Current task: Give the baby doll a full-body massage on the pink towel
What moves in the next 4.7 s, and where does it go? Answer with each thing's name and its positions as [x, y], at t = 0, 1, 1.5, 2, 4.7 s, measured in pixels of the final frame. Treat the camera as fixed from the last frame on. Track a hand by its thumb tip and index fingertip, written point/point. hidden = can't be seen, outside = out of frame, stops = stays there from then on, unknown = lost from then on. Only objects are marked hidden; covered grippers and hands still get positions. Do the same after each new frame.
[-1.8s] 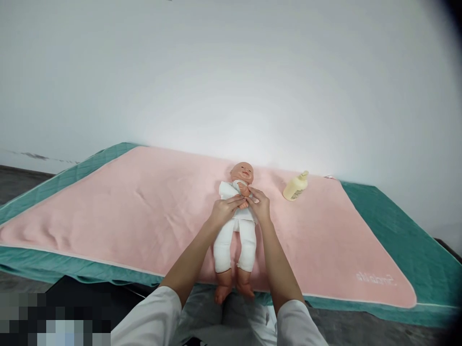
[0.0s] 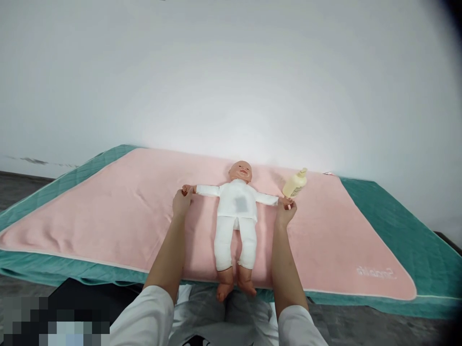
left hand: [193, 188]/[190, 192] [239, 204]/[245, 201] [225, 198]/[226, 191] [191, 188]/[191, 193] [221, 172]/[218, 178]
right hand: [280, 198]/[289, 199] [241, 214]/[232, 213] [251, 212]/[251, 202] unknown

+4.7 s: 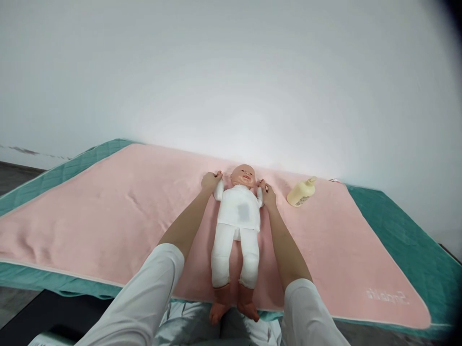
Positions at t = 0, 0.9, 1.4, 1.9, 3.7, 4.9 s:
left hand: [222, 176]/[219, 182] [204, 218]/[208, 210] [207, 234]/[211, 229] [197, 224]/[198, 213] [230, 181]/[224, 172] [209, 201]/[210, 192]

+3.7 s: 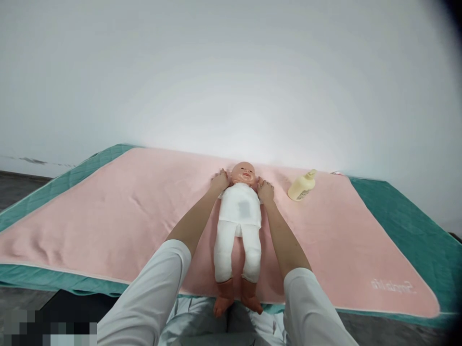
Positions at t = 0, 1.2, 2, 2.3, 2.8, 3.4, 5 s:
left hand: [230, 179]/[224, 170] [209, 199]/[209, 190] [209, 226]/[214, 221] [209, 227]/[215, 223] [205, 226]/[213, 219] [208, 193]/[193, 180] [224, 176]/[224, 177]
right hand: [253, 180]/[256, 180] [273, 212]/[274, 203] [265, 233]/[263, 221] [264, 235]/[261, 222] [268, 234]/[264, 223] [284, 207]/[302, 197] unknown

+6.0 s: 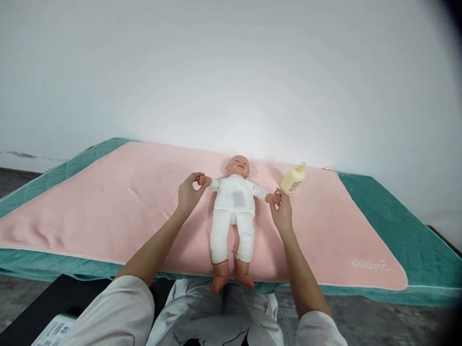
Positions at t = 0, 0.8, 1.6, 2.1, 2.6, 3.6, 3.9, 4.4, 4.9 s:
left hand: [205, 185]/[204, 177] [203, 214]/[206, 212] [197, 208]/[193, 198] [198, 208]/[191, 196] [207, 172]/[197, 162] [225, 175]/[222, 165] [226, 176]/[225, 168] [219, 168]/[209, 156] [203, 187]/[196, 173]
right hand: [271, 200]/[276, 189] [261, 220]/[262, 214] [269, 220]/[270, 211] [268, 216]/[273, 208] [270, 181]/[279, 174] [250, 176]/[252, 170] unknown

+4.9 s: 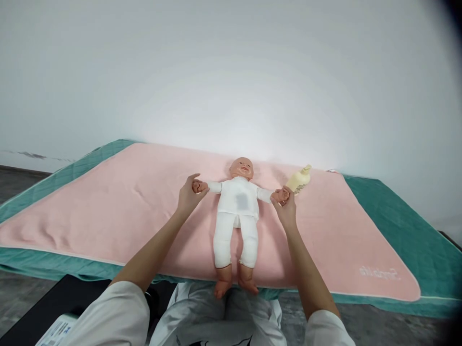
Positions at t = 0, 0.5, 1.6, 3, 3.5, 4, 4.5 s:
left hand: [207, 189]/[199, 175] [209, 216]/[208, 202] [209, 171]/[198, 164] [225, 169]/[220, 166] [211, 183]/[208, 177] [208, 213]/[207, 207] [207, 216]/[206, 204]
right hand: [273, 198]/[283, 186] [266, 224]/[267, 218] [275, 182]/[290, 170] [257, 178]/[264, 169] [272, 200]/[276, 191] [262, 223]/[264, 213] [264, 222]/[269, 209]

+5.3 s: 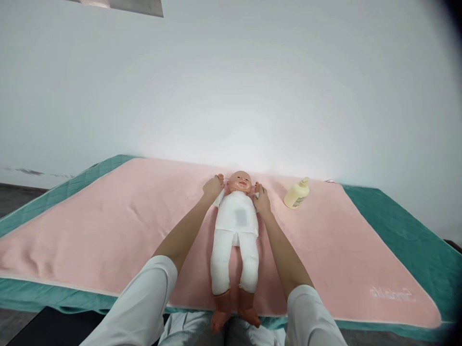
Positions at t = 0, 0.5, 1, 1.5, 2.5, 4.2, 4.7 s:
left hand: [223, 183]/[219, 182] [227, 188]/[220, 188] [221, 178]/[213, 171] [210, 202]/[200, 187] [202, 223]/[198, 210] [223, 187]/[218, 179] [213, 194]/[205, 181]
right hand: [255, 195]/[258, 183] [252, 194]/[255, 187] [262, 190]/[268, 181] [270, 213]/[279, 202] [273, 236]/[275, 227] [258, 198]/[267, 189] [272, 210]/[281, 198]

